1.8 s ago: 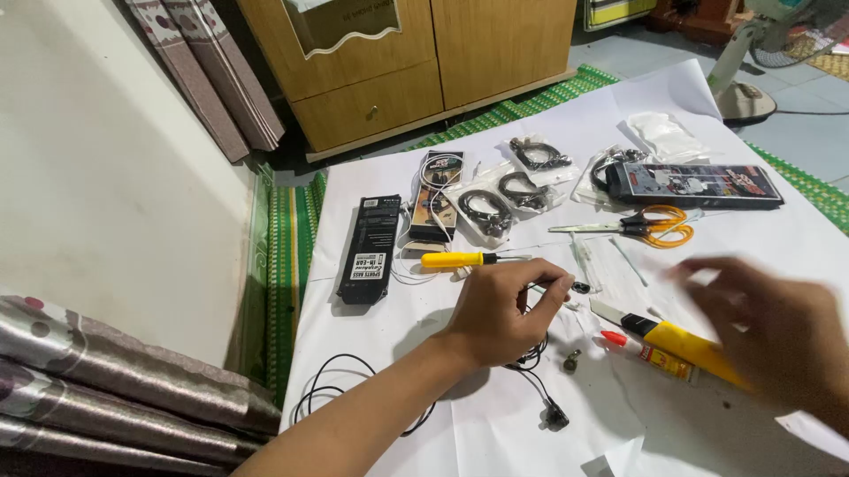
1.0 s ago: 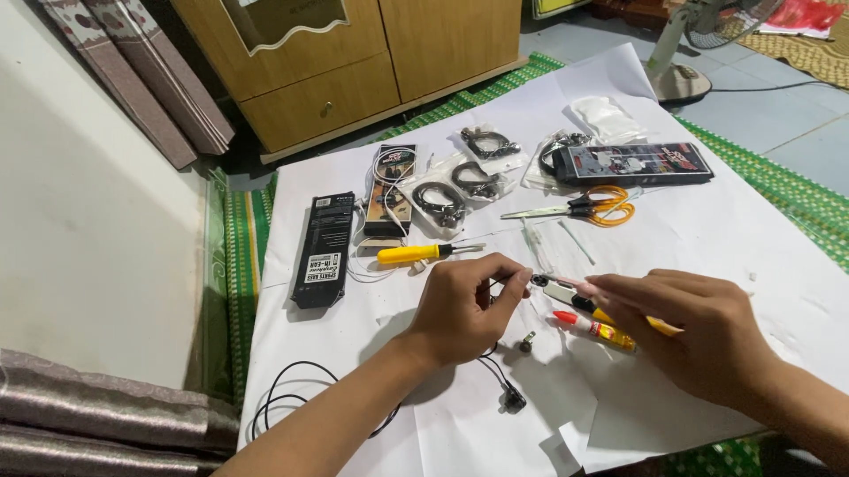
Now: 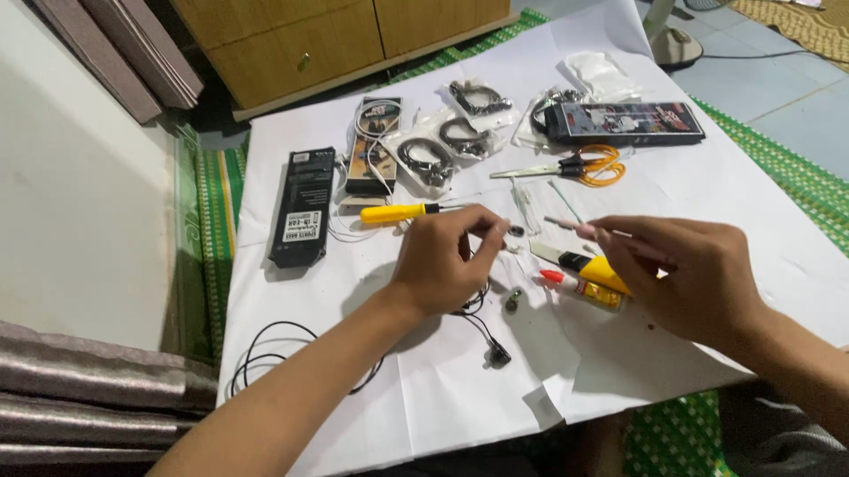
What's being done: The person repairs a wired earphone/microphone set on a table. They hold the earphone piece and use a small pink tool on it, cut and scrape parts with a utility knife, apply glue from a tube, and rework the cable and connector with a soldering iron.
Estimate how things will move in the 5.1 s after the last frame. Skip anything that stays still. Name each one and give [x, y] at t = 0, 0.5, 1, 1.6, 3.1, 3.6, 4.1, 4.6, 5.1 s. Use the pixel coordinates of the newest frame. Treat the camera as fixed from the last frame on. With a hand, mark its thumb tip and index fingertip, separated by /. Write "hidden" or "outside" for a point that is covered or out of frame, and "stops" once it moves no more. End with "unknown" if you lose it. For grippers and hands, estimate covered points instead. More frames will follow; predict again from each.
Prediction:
black wired earphones: [515, 231] [507, 222] [523, 242] [524, 247] [517, 242] [514, 240] [511, 247] stops
small pink tool: [617, 240] [653, 240] [608, 258] [591, 262] [586, 266] [579, 263] stops
right hand: [608, 244]/[599, 226] [630, 241]/[637, 223] [590, 261]/[591, 247] [579, 270]/[576, 254] [570, 279]/[564, 250] [572, 275]/[564, 250] [567, 277]/[558, 256] stops

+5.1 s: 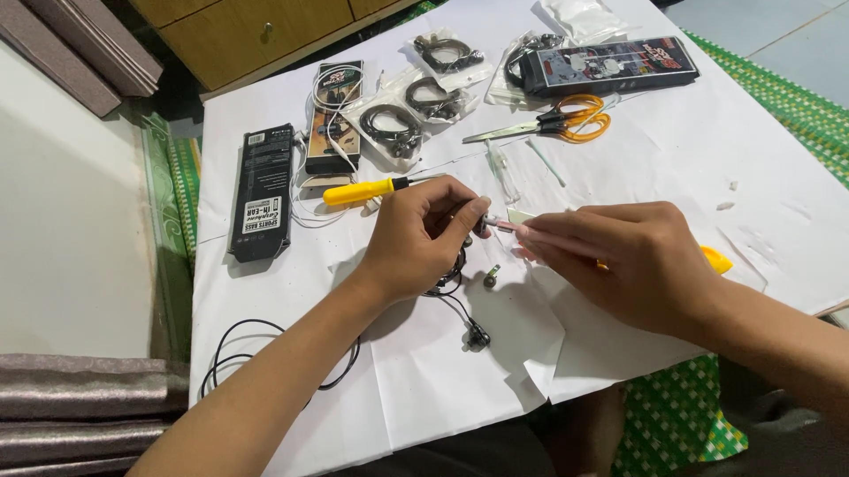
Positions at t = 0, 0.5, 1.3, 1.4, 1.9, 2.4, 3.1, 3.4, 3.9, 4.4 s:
black wired earphones: [483, 228] [481, 220] [475, 210] [473, 211] [474, 207] [472, 216] [473, 213] [471, 215] [467, 206] [486, 197]
small pink tool: [554, 240] [560, 226] [511, 223] [510, 224] [505, 230] [505, 225] [506, 220] [501, 227] [510, 238] [529, 242]
left hand: [485, 209]/[483, 217] [483, 206]/[485, 211] [464, 197]/[471, 191] [466, 192]/[474, 193] [471, 197]/[479, 199] [471, 203]/[477, 203] [471, 200]/[477, 198] [472, 197]/[477, 200] [464, 189]/[467, 190] [478, 198]/[479, 184]
right hand: [538, 252]/[532, 233] [549, 239]/[546, 218] [530, 253]/[507, 218] [532, 255]/[509, 223] [536, 263]/[502, 228] [532, 263]/[500, 223] [531, 259]/[500, 218] [531, 270]/[497, 225] [530, 272]/[499, 217] [531, 263]/[504, 211]

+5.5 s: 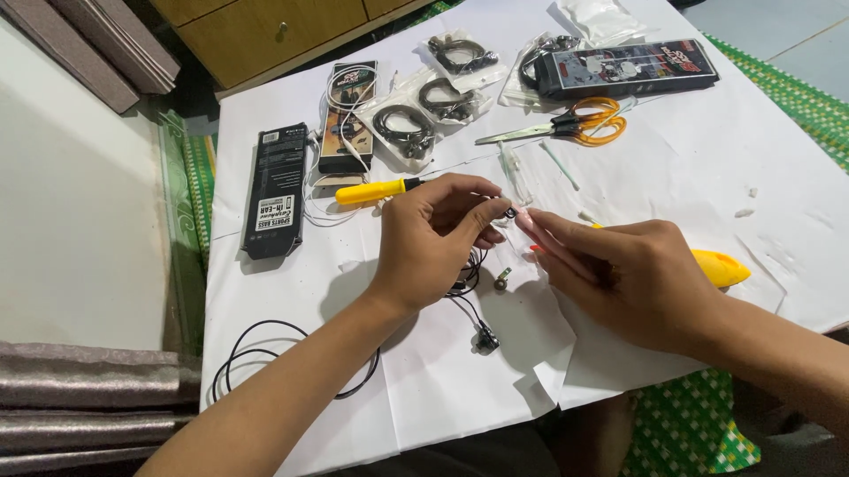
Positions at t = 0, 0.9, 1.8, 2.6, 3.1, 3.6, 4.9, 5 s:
black wired earphones: [509, 212] [493, 209] [495, 208] [475, 263] [468, 271] [491, 201] [496, 227] [492, 228]
left hand: [503, 210]/[503, 199] [506, 224]/[486, 159] [500, 218]/[482, 160] [509, 227]/[497, 170] [505, 224]/[508, 217] [500, 215]/[504, 211] [497, 213]/[512, 218] [495, 210]/[511, 214]
right hand: [548, 268]/[526, 215] [553, 271]/[522, 218] [555, 274]/[520, 215] [556, 268]/[526, 221] [556, 272]/[525, 223] [558, 270]/[525, 219] [568, 254]/[558, 230] [565, 252]/[548, 227]

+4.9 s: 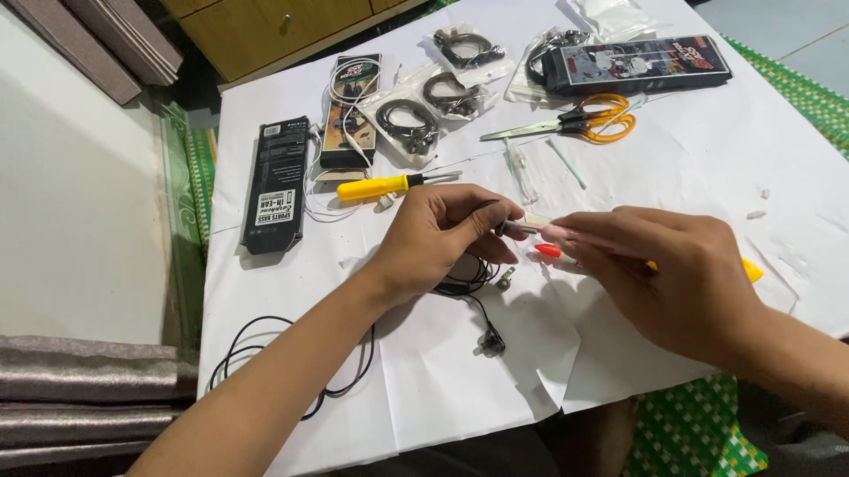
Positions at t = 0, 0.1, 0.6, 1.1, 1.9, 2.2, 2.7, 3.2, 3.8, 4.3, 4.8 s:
black wired earphones: [503, 225] [499, 226] [498, 215] [496, 220] [497, 223] [500, 224] [488, 206] [497, 220] [501, 227] [498, 224] [487, 209]
small pink tool: [573, 237] [567, 236] [578, 245] [559, 244] [546, 243] [546, 243] [593, 235] [578, 240] [549, 228] [547, 234] [576, 241]
left hand: [504, 211]/[519, 216] [502, 208]/[519, 212] [495, 196]/[510, 206] [498, 206]/[506, 214] [503, 206]/[505, 212] [506, 208]/[506, 216] [486, 179]/[502, 198] [499, 195]/[510, 215] [510, 207]/[508, 216] [507, 204]/[516, 214] [489, 180]/[501, 202]
right hand: [576, 254]/[566, 230] [573, 252]/[556, 227] [571, 261]/[560, 237] [559, 262]/[543, 236] [560, 239]/[555, 259] [563, 239]/[558, 247] [566, 248]/[572, 231] [559, 257]/[560, 231] [564, 234]/[563, 240] [564, 240]/[557, 247] [550, 256]/[559, 236]

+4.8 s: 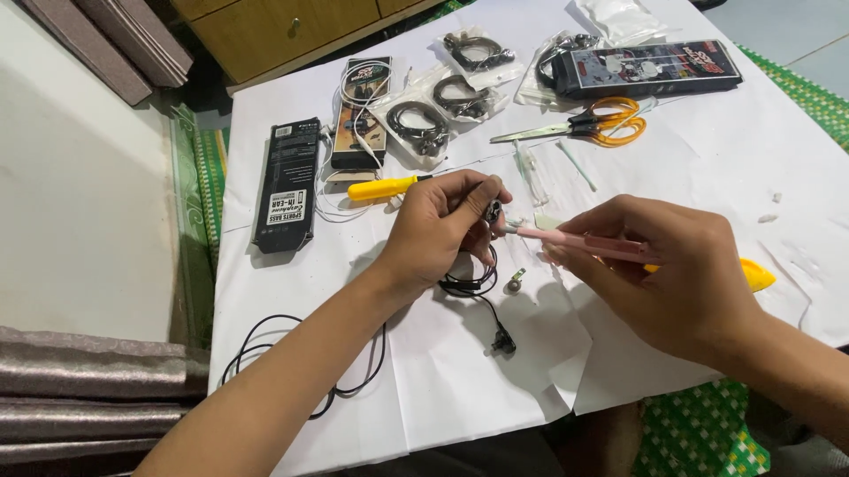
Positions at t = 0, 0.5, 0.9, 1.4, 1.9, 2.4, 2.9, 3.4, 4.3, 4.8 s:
black wired earphones: [494, 211] [503, 222] [507, 226] [463, 181] [510, 223] [511, 227] [507, 237] [513, 230] [506, 221] [509, 205]
small pink tool: [584, 242] [583, 241] [559, 240] [600, 227] [596, 232] [566, 238] [545, 238] [532, 255] [585, 190] [655, 170]
yellow utility knife: [752, 274] [752, 274] [752, 274] [752, 274] [752, 274] [752, 274] [752, 274] [752, 274] [752, 274] [643, 247]
left hand: [496, 182]/[508, 204] [509, 197]/[514, 214] [518, 208]/[519, 214] [459, 161]/[469, 169] [502, 199]/[514, 219] [511, 207]/[524, 218] [513, 220]/[524, 225] [514, 209]/[526, 226] [504, 197]/[519, 210] [500, 191]/[504, 192]
right hand: [558, 258]/[567, 238] [558, 256]/[569, 239] [567, 244]/[564, 246] [586, 238]/[584, 220] [592, 259]/[561, 199] [569, 259]/[553, 237] [565, 253]/[562, 275] [556, 271]/[554, 294] [603, 206]/[578, 223] [641, 250]/[641, 220]

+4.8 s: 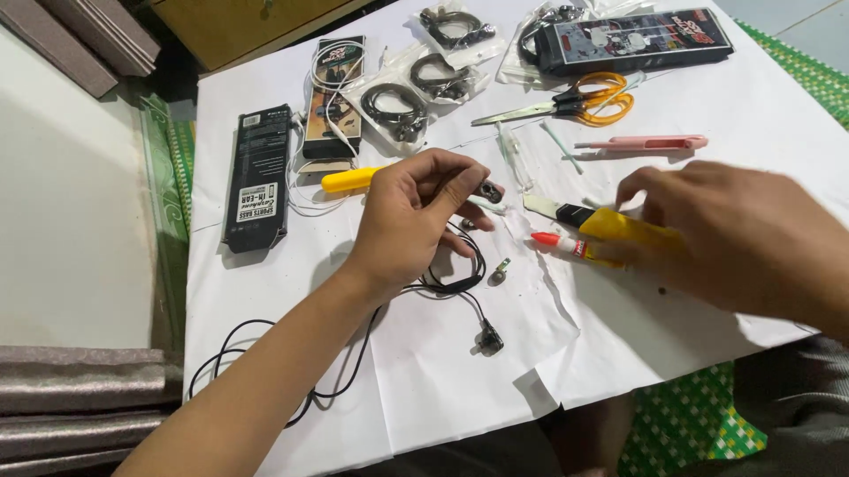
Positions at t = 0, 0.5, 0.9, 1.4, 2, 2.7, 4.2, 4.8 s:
black wired earphones: [490, 191] [500, 211] [499, 217] [502, 224] [494, 224] [495, 221] [491, 231] [484, 230]
yellow utility knife: [630, 231] [600, 220] [607, 213] [603, 222] [593, 224] stops
left hand: [480, 176]/[485, 176] [491, 194]/[499, 191] [494, 203]/[502, 200] [498, 205]/[508, 204] [488, 193]/[508, 210] [487, 187]/[510, 224] [496, 195]/[501, 227] [491, 189]/[496, 219]
right hand: [628, 232]/[628, 202] [607, 219]/[600, 228] [619, 213]/[613, 233] [617, 215]/[633, 248] [598, 213]/[615, 255] [593, 224]/[616, 258] stops

